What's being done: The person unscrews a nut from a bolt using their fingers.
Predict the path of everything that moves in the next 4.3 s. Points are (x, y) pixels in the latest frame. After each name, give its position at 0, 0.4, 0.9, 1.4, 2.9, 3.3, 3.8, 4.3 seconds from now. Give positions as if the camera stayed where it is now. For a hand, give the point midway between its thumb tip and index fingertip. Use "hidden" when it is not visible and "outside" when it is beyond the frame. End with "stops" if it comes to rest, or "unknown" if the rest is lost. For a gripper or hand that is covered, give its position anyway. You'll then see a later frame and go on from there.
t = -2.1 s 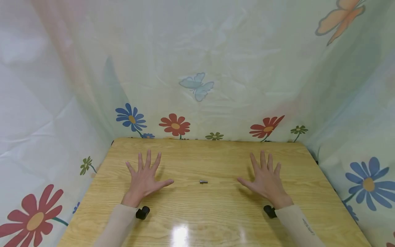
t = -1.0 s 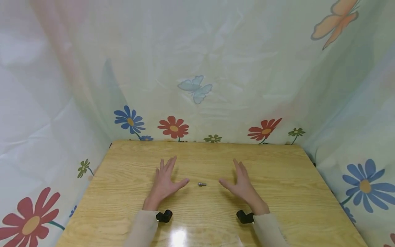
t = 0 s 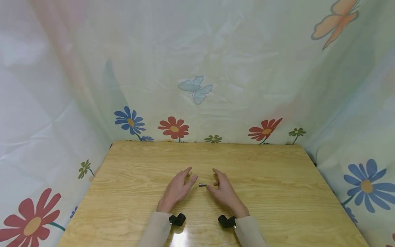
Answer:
left hand: (203, 171) (206, 173) (206, 183) stops
right hand: (218, 177) (216, 181) (216, 184) (215, 184) (212, 183) (211, 182) stops

